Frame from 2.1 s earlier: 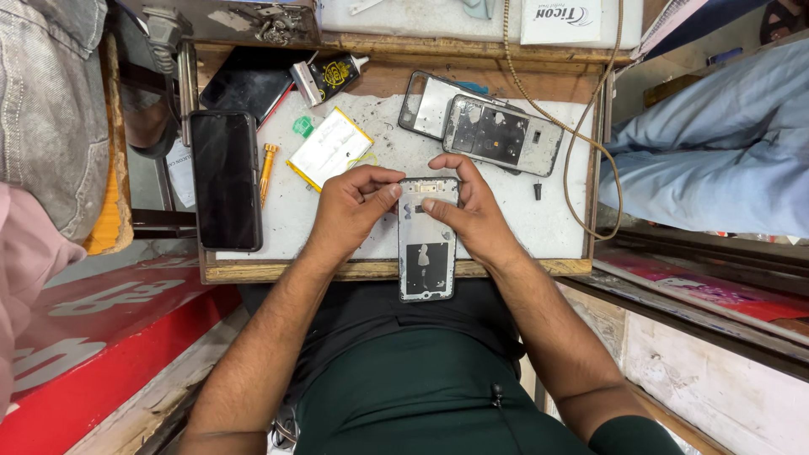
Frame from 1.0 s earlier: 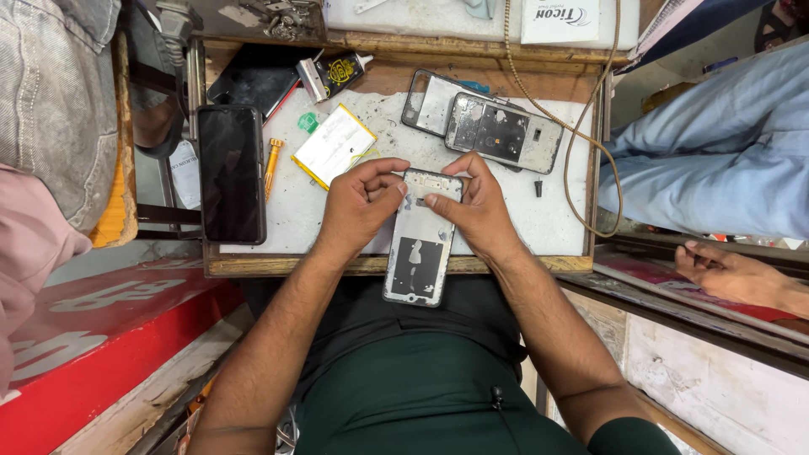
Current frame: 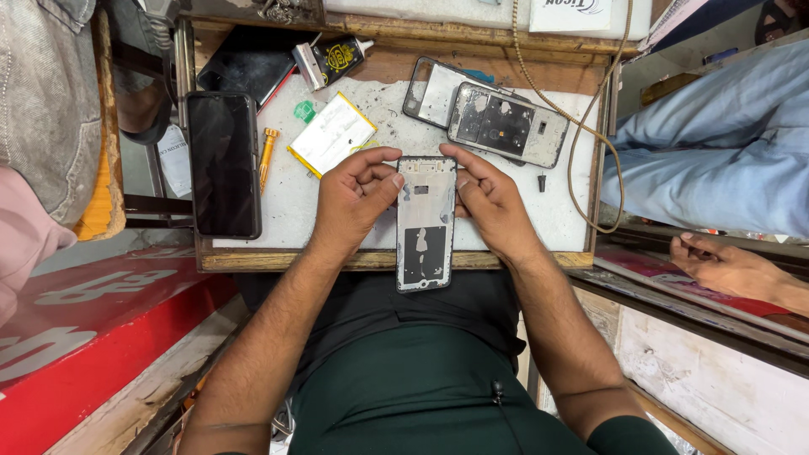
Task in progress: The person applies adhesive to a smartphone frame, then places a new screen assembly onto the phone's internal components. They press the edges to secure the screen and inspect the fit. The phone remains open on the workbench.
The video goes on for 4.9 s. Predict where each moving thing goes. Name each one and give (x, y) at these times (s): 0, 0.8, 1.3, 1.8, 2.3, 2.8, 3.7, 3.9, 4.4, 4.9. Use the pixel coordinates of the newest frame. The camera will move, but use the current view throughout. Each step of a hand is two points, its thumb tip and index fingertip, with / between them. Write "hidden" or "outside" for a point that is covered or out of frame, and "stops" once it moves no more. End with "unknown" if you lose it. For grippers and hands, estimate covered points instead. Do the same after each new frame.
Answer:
grey phone frame with circuit board: (425, 224) (415, 178) (392, 158) (401, 158) (405, 161) (462, 131) (469, 142) (459, 145) (461, 137) (453, 146)
left hand: (399, 180)/(398, 154) (406, 194)/(398, 153) (388, 170)/(382, 131) (370, 164)/(386, 138) (369, 171)/(391, 145) (403, 208)/(408, 169) (413, 176)/(412, 168) (413, 181)/(405, 176) (415, 205)/(405, 204) (408, 176)/(408, 158)
right hand: (459, 179)/(443, 148) (453, 170)/(449, 127) (446, 217)/(433, 177) (455, 214)/(446, 173) (457, 217)/(450, 174) (467, 201)/(464, 176) (458, 216)/(462, 191) (449, 216)/(454, 191) (451, 203)/(458, 182) (439, 211)/(448, 189)

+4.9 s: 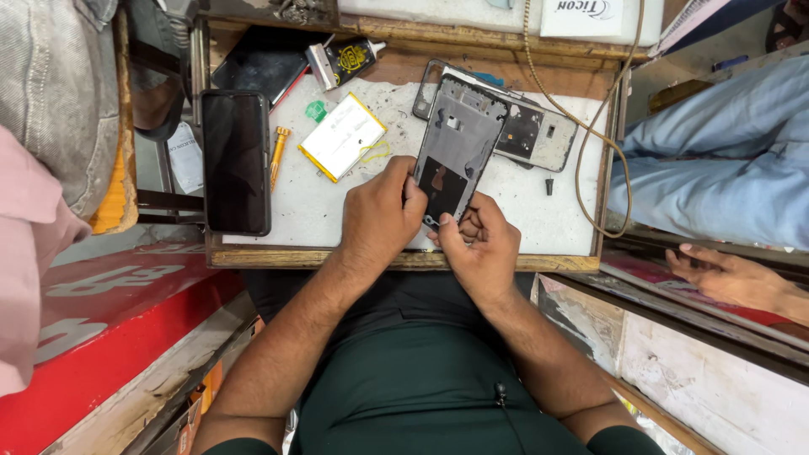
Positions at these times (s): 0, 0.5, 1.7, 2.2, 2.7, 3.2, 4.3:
grey phone frame with circuit board: (459, 153) (463, 151) (470, 159) (477, 158) (506, 146) (508, 154) (508, 147)
left hand: (415, 181)/(415, 163) (413, 183)/(418, 163) (418, 188)/(419, 166) (421, 189)/(425, 165) (388, 188)/(393, 194) (429, 211)/(431, 186) (446, 154)/(417, 161)
right hand: (444, 216)/(454, 194) (449, 216)/(457, 192) (453, 223)/(461, 202) (458, 221)/(465, 201) (484, 212)/(489, 192) (480, 218)/(488, 197) (461, 204)/(472, 172)

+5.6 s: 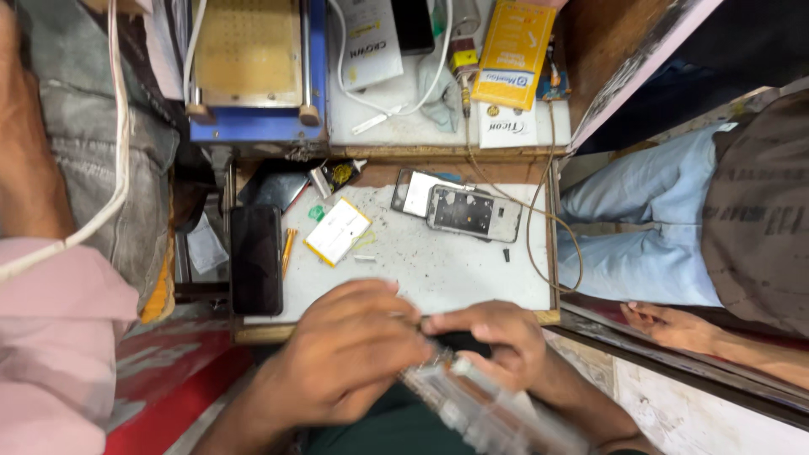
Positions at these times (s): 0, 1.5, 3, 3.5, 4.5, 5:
grey phone frame with circuit board: (487, 407) (422, 275) (433, 276) (439, 284) stops
yellow screen package: (513, 53) (513, 53) (542, 50) (485, 193) (494, 113) (494, 113)
replacement screen with yellow backing: hidden hidden hidden hidden (402, 282) (359, 286)
left hand: (405, 363)/(419, 345) (382, 271)/(384, 253) (515, 93)/(521, 83) (410, 199)/(398, 179) (371, 302)/(363, 308) (377, 335)/(354, 255)
right hand: (464, 355)/(481, 326) (495, 248)/(469, 250) (428, 265)/(424, 253) (523, 216)/(506, 158) (463, 220)/(435, 210) (413, 302)/(401, 269)

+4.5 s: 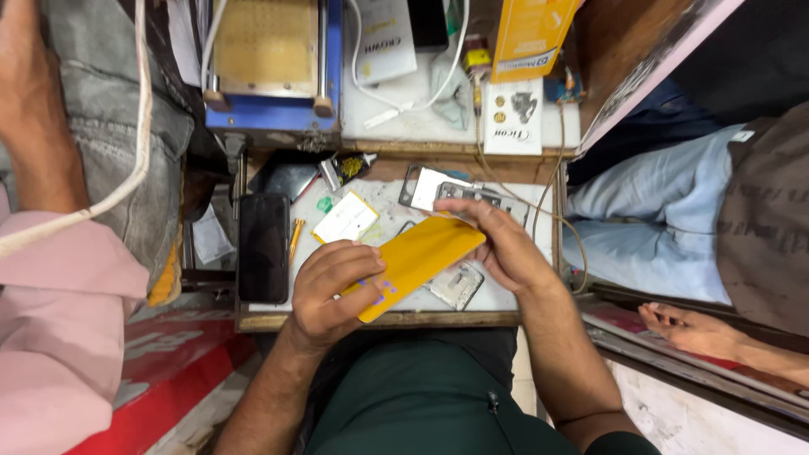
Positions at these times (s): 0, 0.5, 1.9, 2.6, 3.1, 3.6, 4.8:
grey phone frame with circuit board: (449, 278) (449, 278) (447, 246) (478, 247) (451, 262) (433, 275) (420, 249)
replacement screen with yellow backing: (412, 265) (367, 270) (348, 273) (380, 293) (400, 266) (429, 271) (420, 246)
left hand: (380, 282)/(374, 285) (385, 319)/(363, 239) (356, 316)/(351, 249) (390, 348)/(364, 275) (409, 315)/(386, 248) (435, 323)/(421, 256) (380, 268)/(380, 258)
right hand: (475, 207)/(446, 197) (421, 288)/(409, 256) (497, 219)/(445, 199) (542, 248)/(516, 181) (478, 274)/(474, 206) (459, 289)/(447, 212) (476, 232)/(459, 225)

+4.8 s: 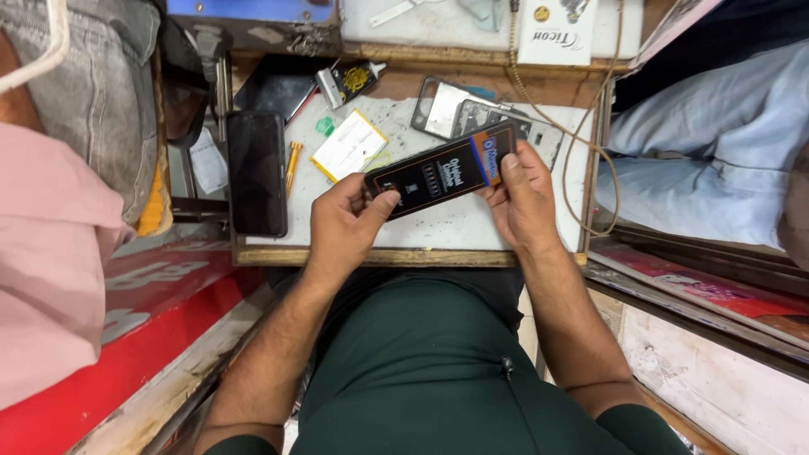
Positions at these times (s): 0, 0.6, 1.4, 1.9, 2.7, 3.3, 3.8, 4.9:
grey phone frame with circuit board: (442, 174) (443, 178) (432, 189) (432, 190) (431, 192) (471, 199) (471, 196) (474, 207)
white battery with yellow edges: (349, 147) (349, 147) (349, 147) (349, 147) (349, 147) (364, 137) (360, 145) (361, 173)
left hand: (393, 197)/(393, 185) (424, 253)/(426, 225) (425, 187)/(428, 161) (416, 186)/(426, 165) (408, 237)/(417, 216) (358, 167)/(351, 134) (352, 162)/(360, 162) (448, 119)/(433, 121)
right hand: (511, 155)/(490, 147) (506, 146)/(436, 126) (478, 153)/(421, 140) (468, 156)/(416, 143) (479, 154)/(435, 128) (521, 161)/(479, 134) stops

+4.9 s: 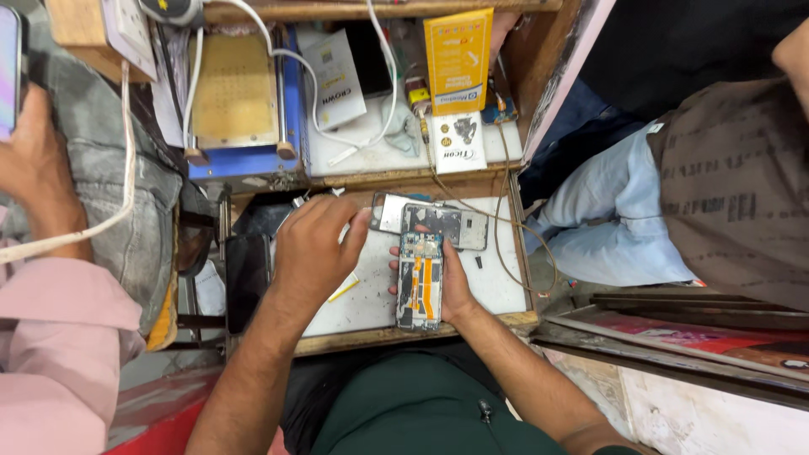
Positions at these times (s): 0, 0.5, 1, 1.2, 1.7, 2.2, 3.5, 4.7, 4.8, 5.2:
grey phone frame with circuit board: (420, 281) (420, 272) (428, 271) (427, 273) (406, 264) (398, 250) (404, 257) (365, 269) stops
battery with green pull tab: hidden hidden hidden (359, 210) (360, 286) (386, 265) (397, 271) hidden hidden hidden
right hand: (448, 235)/(413, 226) (450, 221)/(410, 209) (458, 223)/(418, 214) (459, 227)/(422, 216) (445, 233)/(414, 212) (436, 232)/(406, 210) (435, 226)/(406, 208) (384, 265)/(375, 250) stops

